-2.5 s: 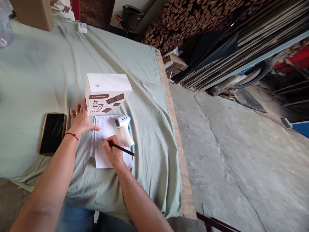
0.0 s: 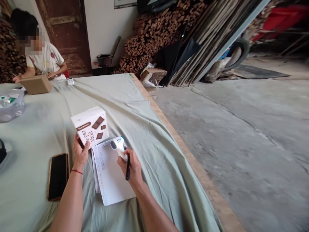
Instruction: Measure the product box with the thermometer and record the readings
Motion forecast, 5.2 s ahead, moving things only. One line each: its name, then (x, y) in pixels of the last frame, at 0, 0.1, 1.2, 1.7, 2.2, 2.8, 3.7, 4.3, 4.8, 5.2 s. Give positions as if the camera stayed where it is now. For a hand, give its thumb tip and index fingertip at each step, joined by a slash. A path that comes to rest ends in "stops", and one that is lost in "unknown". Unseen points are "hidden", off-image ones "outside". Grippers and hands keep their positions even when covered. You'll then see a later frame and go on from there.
white Super Meal product box: (91, 128) (90, 128) (95, 132) (95, 133) (94, 134) (92, 137) stops
white and blue infrared thermometer: (120, 148) (122, 146) (114, 143) (114, 143) (120, 152) (126, 162) stops
black pen: (128, 166) (139, 166) (134, 158) (136, 156) (131, 168) (126, 181) (122, 182) stops
left hand: (86, 140)/(80, 133) (84, 140)/(80, 133) (92, 145)/(86, 138) unknown
right hand: (122, 158)/(125, 155) (123, 155)/(126, 153) (116, 150)/(121, 150) (116, 148)/(122, 149) unknown

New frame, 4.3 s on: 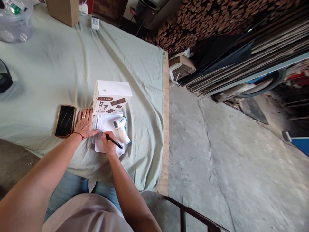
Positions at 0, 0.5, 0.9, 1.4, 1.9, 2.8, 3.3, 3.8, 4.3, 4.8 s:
white Super Meal product box: (112, 98) (112, 98) (112, 98) (112, 98) (112, 98) (112, 98) (112, 98) (108, 96) (105, 95) (105, 95)
white and blue infrared thermometer: (122, 129) (122, 129) (122, 129) (122, 129) (122, 129) (122, 129) (118, 124) (119, 114) (120, 102) (119, 100)
black pen: (113, 141) (113, 141) (114, 141) (116, 142) (113, 140) (114, 142) (117, 140) (124, 131) (133, 119) (131, 117)
right hand: (104, 134)/(103, 135) (105, 134)/(104, 135) (105, 134)/(104, 135) (107, 134)/(106, 134) (105, 133)/(105, 134) (106, 134)/(105, 135) (114, 132)/(118, 130) unknown

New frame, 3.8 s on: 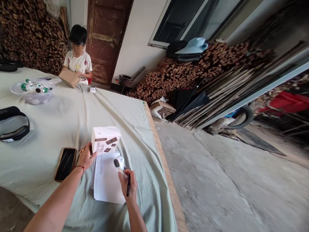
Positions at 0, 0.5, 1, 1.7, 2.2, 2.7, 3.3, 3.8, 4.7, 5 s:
white and blue infrared thermometer: (118, 155) (117, 144) (116, 142) (115, 145) (115, 143) (119, 159) (122, 170) (123, 175) stops
black pen: (124, 172) (129, 160) (128, 158) (127, 160) (127, 159) (134, 180) (127, 194) (117, 185) stops
left hand: (94, 151)/(90, 142) (92, 148)/(90, 142) (93, 148)/(91, 143) (93, 148)/(91, 142) (94, 148)/(91, 142) (95, 149)/(91, 141) (97, 167)/(91, 149) (97, 173)/(93, 153) stops

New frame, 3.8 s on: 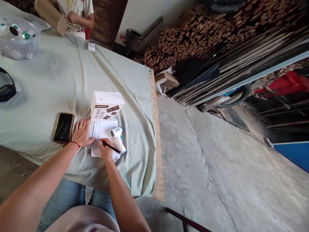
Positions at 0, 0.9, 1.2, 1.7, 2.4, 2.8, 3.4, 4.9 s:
black pen: (111, 146) (109, 147) (109, 147) (109, 146) (109, 146) (109, 147) (110, 148) (99, 143)
left hand: (93, 137)/(89, 120) (94, 138)/(89, 121) (94, 138)/(89, 121) (94, 138)/(89, 120) (94, 138)/(90, 120) (94, 138)/(89, 121) (94, 137)/(90, 120) (67, 139)/(54, 131)

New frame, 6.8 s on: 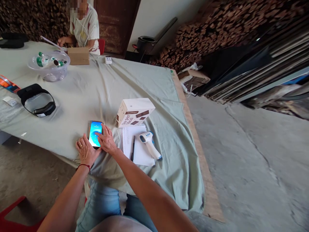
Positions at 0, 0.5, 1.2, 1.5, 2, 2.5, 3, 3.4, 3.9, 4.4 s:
right hand: (98, 137)/(95, 135) (99, 137)/(95, 134) (97, 134)/(94, 132) (110, 137)/(106, 133) stops

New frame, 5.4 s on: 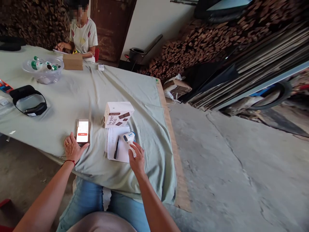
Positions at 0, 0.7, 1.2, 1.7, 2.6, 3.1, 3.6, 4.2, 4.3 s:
white and blue infrared thermometer: (130, 142) (132, 142) (131, 140) (131, 141) (131, 140) (131, 140) (128, 123) (125, 120) (124, 120)
left hand: (87, 143)/(72, 133) (105, 144)/(101, 132) (108, 141)/(107, 133) (108, 142)/(109, 132) (108, 143)/(109, 133) (109, 137)/(104, 126) (107, 123)/(105, 119) stops
right hand: (130, 149)/(128, 146) (137, 156)/(137, 151) (131, 149)/(132, 143) (131, 150)/(132, 144) (129, 148)/(130, 143) (129, 145)/(133, 140) (123, 125)/(124, 131) (121, 120)/(121, 126) (121, 120)/(121, 126)

